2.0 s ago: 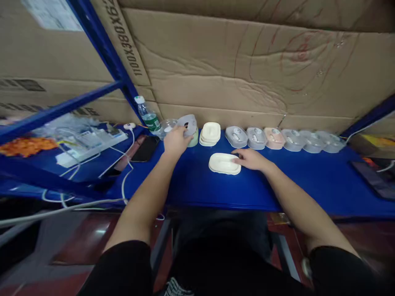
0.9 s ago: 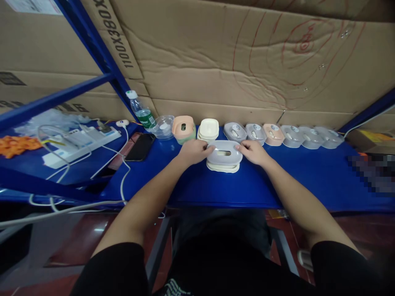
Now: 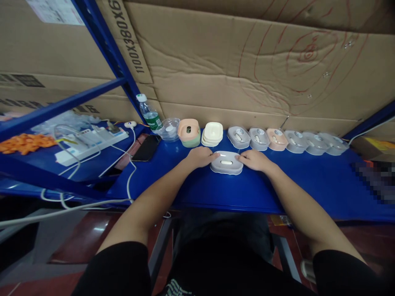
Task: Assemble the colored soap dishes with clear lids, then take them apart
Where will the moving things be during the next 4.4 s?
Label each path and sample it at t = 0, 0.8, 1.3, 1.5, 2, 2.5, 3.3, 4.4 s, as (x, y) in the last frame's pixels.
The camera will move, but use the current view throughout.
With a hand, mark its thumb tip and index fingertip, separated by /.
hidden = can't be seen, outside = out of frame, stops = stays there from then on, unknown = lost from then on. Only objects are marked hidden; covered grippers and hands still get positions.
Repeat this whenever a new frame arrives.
gray slotted soap tray: (226, 163) (226, 163) (226, 164) (226, 164) (226, 164) (227, 163) (226, 163) (248, 165)
clear soap dish lid: (170, 128) (171, 128) (207, 138) (229, 145) (227, 157) (228, 158) (227, 159) (249, 161)
left hand: (220, 154)/(209, 162) (173, 134)/(171, 135) unknown
right hand: (235, 157)/(243, 165) (234, 157)/(246, 164) (234, 155)/(240, 148) (233, 158)/(241, 129) (236, 169)/(233, 148) (237, 171)/(232, 152) (237, 174)/(231, 148) (233, 160)/(228, 156)

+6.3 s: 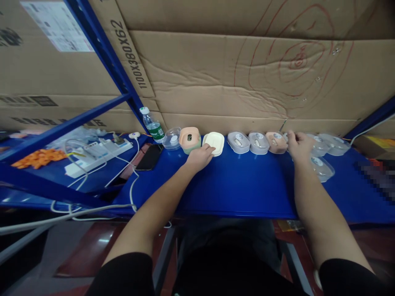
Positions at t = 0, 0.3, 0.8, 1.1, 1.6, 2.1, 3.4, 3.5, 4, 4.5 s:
cream soap dish base: (214, 142) (221, 145) (232, 153) (228, 164) (226, 168) (226, 168) (227, 176) (227, 176) hidden hidden
pink slotted soap tray: (189, 137) (189, 137) (189, 137) (189, 137) (190, 136) (190, 135) (226, 163) stops
left hand: (212, 155)/(214, 150) (212, 157)/(214, 157) (222, 167)/(219, 162) (224, 169)/(216, 167) (194, 144)/(191, 140) (191, 146)/(189, 142) (215, 157)/(207, 166) (216, 159)/(208, 167) (217, 159)/(209, 168) (187, 137)/(185, 136)
right hand: (289, 132)/(286, 140) (261, 140)/(262, 143) (243, 150)/(244, 139) (237, 161)/(234, 156) (235, 165)/(234, 158) (235, 166)/(234, 160) (235, 158)/(245, 165) (235, 159)/(246, 166) (234, 161)/(243, 166) (234, 162)/(238, 163)

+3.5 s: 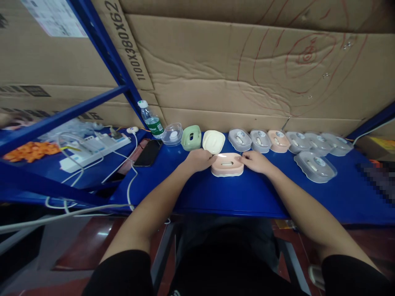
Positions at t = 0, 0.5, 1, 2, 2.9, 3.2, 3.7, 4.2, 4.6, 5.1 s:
pink slotted soap tray: (228, 164) (227, 163) (227, 163) (227, 163) (228, 163) (227, 163) (230, 166) (260, 166) (283, 167) (301, 166)
clear soap dish lid: (172, 133) (172, 133) (171, 131) (209, 124) (229, 159) (228, 159) (230, 162) (260, 163) (283, 164) (302, 162)
left hand: (217, 156)/(208, 165) (218, 156)/(209, 165) (187, 133)/(185, 132) (200, 133)/(196, 127) (220, 151)/(216, 160) (219, 151)/(214, 156) (221, 149)/(218, 160) (201, 136)/(199, 137) (204, 141)/(203, 138) (209, 146)/(207, 141)
right hand: (236, 157)/(247, 164) (235, 158)/(244, 164) (235, 159)/(239, 160) (239, 151)/(240, 141) (238, 155)/(245, 166) (239, 155)/(242, 157) (228, 172)/(221, 157) (240, 157)/(245, 159) (244, 142)/(244, 152) (282, 124)/(273, 136)

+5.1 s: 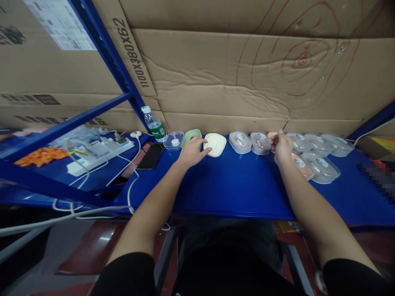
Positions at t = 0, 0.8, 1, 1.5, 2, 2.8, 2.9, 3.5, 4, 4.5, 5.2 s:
cream soap dish base: (215, 145) (217, 149) (216, 145) (232, 156) (228, 172) (226, 178) (226, 178) (226, 178) (226, 178) (226, 178) hidden
green slotted soap tray: (192, 136) (192, 136) (192, 136) (192, 136) (192, 136) (196, 137) (198, 136) (227, 155) (228, 173) (227, 172) (227, 170)
left hand: (210, 149)/(207, 144) (214, 163)/(215, 161) (210, 155)/(212, 156) (220, 155)/(214, 157) (224, 164)/(225, 165) (196, 151)/(192, 145) (197, 148)/(192, 143) (217, 151)/(217, 144) (222, 165)/(216, 172) (218, 161)/(217, 164) (217, 160)/(216, 160)
right hand: (281, 126)/(272, 138) (239, 156)/(238, 159) (240, 155)/(240, 158) (240, 155)/(243, 158) (237, 159)/(240, 160) (235, 168)/(235, 164) (235, 167)/(236, 163) (237, 157)/(248, 161) (233, 171)/(249, 179) (233, 166)/(244, 173) (238, 163)/(244, 170)

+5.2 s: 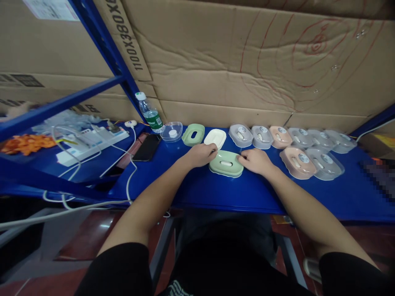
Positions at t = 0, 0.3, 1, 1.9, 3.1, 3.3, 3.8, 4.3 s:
green slotted soap tray: (226, 164) (226, 163) (225, 163) (227, 167) (228, 159) (228, 159) (239, 156) (281, 161)
clear soap dish lid: (172, 132) (172, 132) (174, 129) (228, 157) (229, 155) (229, 155) (240, 153) (283, 157)
left hand: (216, 153)/(216, 152) (217, 152)/(215, 153) (176, 137)/(175, 136) (220, 143)/(220, 151) (223, 151)/(218, 154) (225, 152)/(218, 153) (219, 147)/(216, 144) (222, 157)/(220, 152)
right hand: (238, 156)/(244, 164) (236, 156)/(242, 164) (234, 157)/(241, 161) (231, 173)/(228, 146) (231, 172)/(229, 144) (231, 171)/(230, 143) (234, 168)/(229, 151) (231, 155)/(230, 148)

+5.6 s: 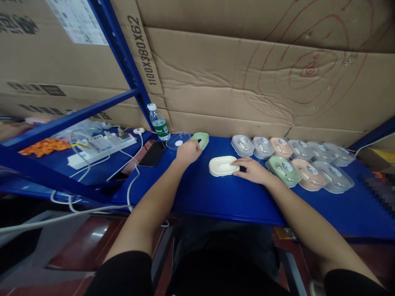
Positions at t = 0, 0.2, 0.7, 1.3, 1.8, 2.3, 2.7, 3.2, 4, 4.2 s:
cream soap dish base: (224, 166) (219, 169) (218, 175) (218, 175) hidden hidden hidden hidden hidden hidden
green slotted soap tray: (199, 141) (206, 140) (220, 154) (220, 167) (220, 168) (220, 166) (220, 166) (220, 166) (222, 172) (223, 171)
clear soap dish lid: (178, 141) (178, 141) (178, 141) (178, 141) (178, 141) (182, 141) (217, 139) (224, 153) (223, 167) (223, 166)
left hand: (199, 151)/(198, 149) (201, 142)/(200, 141) (210, 134)/(211, 145) (213, 157)/(213, 160) (215, 157)/(215, 159) (186, 149)/(186, 149) (208, 141)/(213, 138) (220, 151)/(221, 143) (220, 177)/(222, 157) (217, 182)/(224, 158)
right hand: (233, 174)/(229, 166) (231, 177)/(227, 171) (229, 170)/(235, 144) (229, 181)/(228, 165) (230, 179)/(225, 159) (231, 179)/(227, 160) (235, 164)/(237, 143) (239, 156)/(240, 159) (231, 164)/(241, 175) (232, 164)/(241, 175)

